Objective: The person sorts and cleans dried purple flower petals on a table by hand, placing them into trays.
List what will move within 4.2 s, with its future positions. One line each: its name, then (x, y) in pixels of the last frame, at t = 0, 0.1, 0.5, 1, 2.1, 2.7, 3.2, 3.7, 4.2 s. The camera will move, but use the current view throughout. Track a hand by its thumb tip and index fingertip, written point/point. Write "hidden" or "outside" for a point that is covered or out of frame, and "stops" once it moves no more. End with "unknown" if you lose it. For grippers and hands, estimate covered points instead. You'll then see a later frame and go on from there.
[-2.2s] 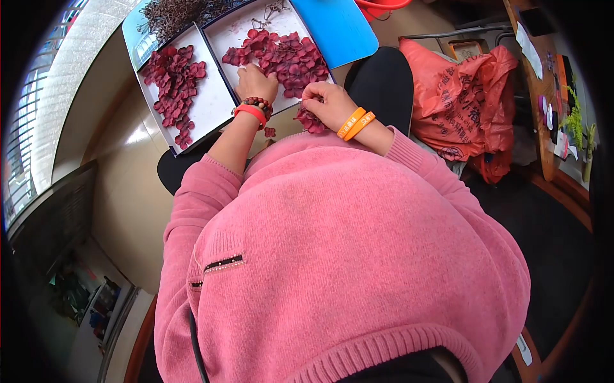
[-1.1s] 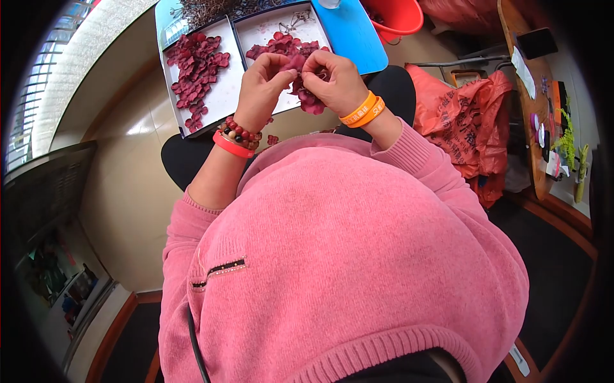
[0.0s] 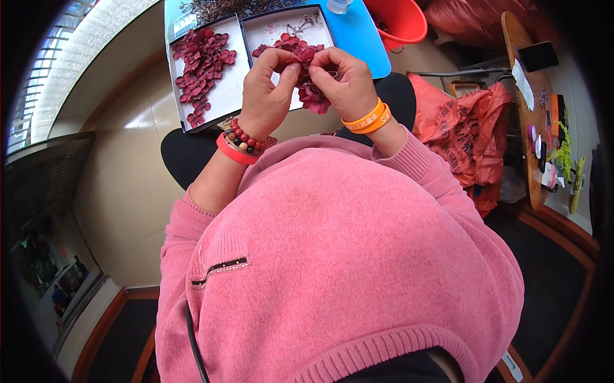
purple flower sprig: (313, 94) (313, 93) (316, 91) (316, 91) (314, 94) (306, 106) (300, 114) (302, 115) (317, 113)
left hand: (296, 68)/(296, 62) (297, 68)/(296, 62) (305, 68)/(303, 62) (302, 72)/(302, 65) (298, 77)/(299, 70) (273, 98)/(270, 92) (282, 86)/(281, 86) (287, 87)/(287, 93) (300, 86)/(298, 85)
right hand: (312, 70)/(313, 69) (311, 70)/(312, 69) (313, 66)/(314, 64) (314, 68)/(312, 63) (313, 67)/(310, 65) (303, 78)/(306, 71) (298, 86)/(306, 79) (296, 94)/(294, 92) (314, 96)/(314, 98)

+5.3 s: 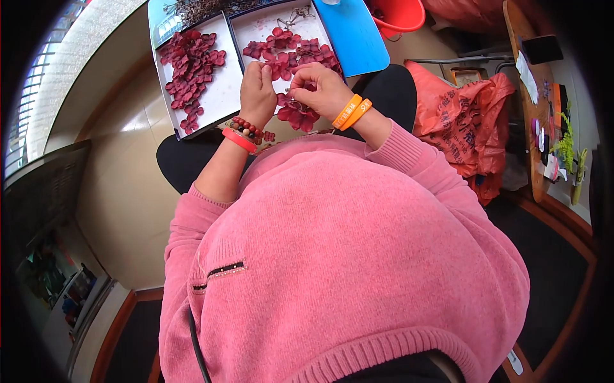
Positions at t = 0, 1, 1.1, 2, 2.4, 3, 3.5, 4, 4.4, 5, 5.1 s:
purple flower sprig: (297, 110) (302, 108) (301, 109) (302, 108) (302, 109) (302, 107) (304, 110) (305, 113) (308, 118) (314, 118) (316, 118)
purple flower petal: hidden hidden (287, 74) (284, 77) (291, 74) (295, 76) (298, 80) (302, 80) (301, 83) (305, 82) (306, 81)
left hand: (265, 66)/(267, 72) (281, 79)/(293, 66) (276, 77)/(285, 68) (280, 81)/(285, 76) (287, 79)/(289, 78) (290, 81)/(291, 78) (291, 93)/(296, 88) (287, 92)/(291, 89) (289, 99)/(296, 94) (296, 108)/(305, 88) (296, 110)/(304, 87)
right hand: (293, 94)/(295, 91) (295, 90)/(294, 90) (294, 92)/(293, 91) (298, 89)/(300, 89) (299, 89)/(300, 89) (300, 85)/(302, 84) (300, 85)/(300, 82) (301, 87)/(299, 82) (303, 89)/(301, 86) (306, 85)/(299, 86) (306, 85)/(300, 85)

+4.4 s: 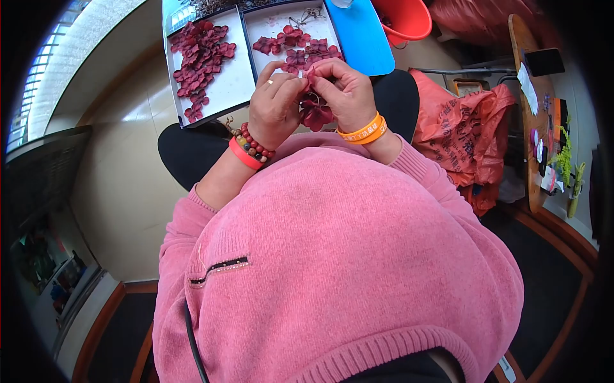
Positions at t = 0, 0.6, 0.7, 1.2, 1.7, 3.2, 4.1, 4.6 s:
purple flower sprig: (316, 109) (321, 111) (322, 111) (324, 110) (310, 107) (314, 120) (301, 99) (294, 104)
left hand: (298, 90)/(305, 84) (304, 100)/(314, 80) (304, 101)/(314, 79) (312, 100)/(315, 79) (301, 74)/(298, 70) (299, 91)/(305, 84) (284, 86)/(287, 83) (280, 85)/(285, 86)
right hand: (312, 81)/(310, 78) (315, 79)/(308, 79) (315, 78)/(309, 78) (317, 75)/(313, 76) (314, 78)/(311, 72) (306, 83)/(305, 89) (304, 82)/(303, 74) (298, 98)/(299, 92)

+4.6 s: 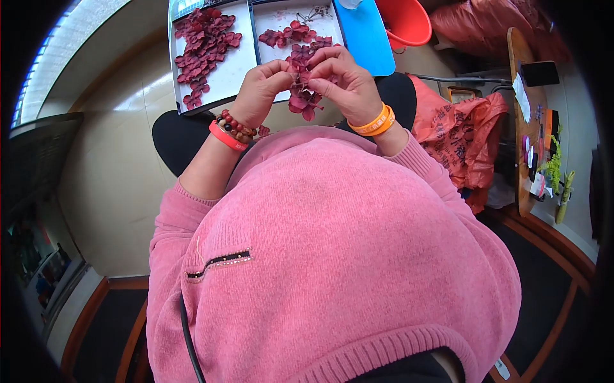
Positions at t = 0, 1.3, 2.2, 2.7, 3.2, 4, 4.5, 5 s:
purple flower sprig: (304, 93) (312, 89) (319, 101) (343, 89) (340, 102) (324, 96) (317, 95) (317, 92)
purple flower petal: hidden hidden hidden (298, 80) (303, 64) stops
left hand: (291, 73)/(295, 75) (294, 57)/(303, 61) (305, 76)/(309, 75) (290, 72)/(288, 66) (298, 69)/(299, 65) (301, 69)/(302, 65) (303, 62)/(307, 67) (305, 63)/(309, 71)
right hand: (311, 86)/(312, 81) (316, 73)/(316, 69) (314, 78)/(312, 81) (347, 77)/(350, 81) (332, 79)/(333, 81) (317, 70)/(318, 70) stops

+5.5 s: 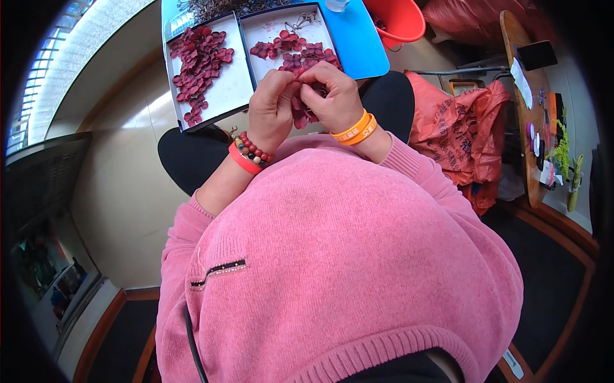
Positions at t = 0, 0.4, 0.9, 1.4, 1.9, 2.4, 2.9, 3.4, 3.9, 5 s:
purple flower sprig: (303, 107) (307, 113) (300, 125) (297, 126) (300, 118) (301, 111) (303, 104) (294, 108) (292, 119) (305, 115)
left hand: (293, 86)/(296, 82) (302, 98)/(303, 91) (300, 112)/(299, 102) (295, 108)/(289, 101) (296, 102)/(293, 91) (288, 91)/(287, 82) (301, 87)/(297, 78) (269, 87)/(274, 85) (264, 82)/(273, 83) (279, 83)/(281, 80)
right hand: (304, 86)/(303, 80) (308, 87)/(310, 81) (301, 96)/(304, 89) (295, 99)/(299, 89) (301, 85)/(298, 82) (308, 80)/(305, 78) (303, 82)/(300, 75) (286, 88)/(280, 85) (282, 106)/(283, 108) (295, 88)/(296, 90)

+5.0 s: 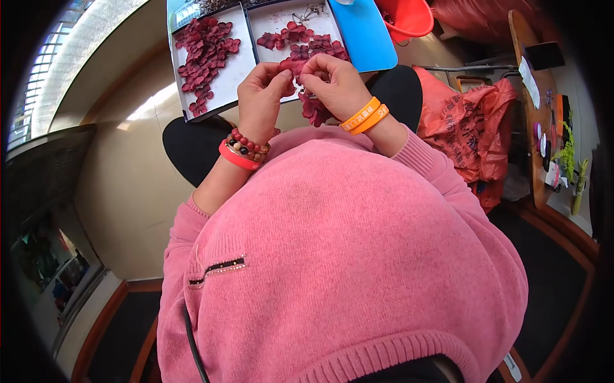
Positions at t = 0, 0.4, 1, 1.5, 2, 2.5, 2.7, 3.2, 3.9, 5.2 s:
purple flower sprig: (313, 104) (310, 101) (307, 101) (305, 100) (305, 102) (311, 102) (313, 105) (314, 103) (316, 106) (331, 108)
left hand: (287, 72)/(289, 69) (289, 74)/(293, 72) (288, 74)/(292, 70) (293, 74)/(297, 69) (294, 80)/(295, 71) (291, 75)/(292, 69) (292, 76)/(295, 72) (299, 88)/(302, 81) (302, 83)/(303, 84) (294, 60)/(289, 59)
right hand: (303, 77)/(304, 79) (303, 76)/(306, 74) (301, 82)/(300, 77) (305, 78)/(308, 76) (304, 76)/(304, 72) (303, 76)/(304, 71) (307, 78)/(307, 75) (308, 74)/(310, 76) (308, 85)/(307, 86) (326, 93)/(331, 97)

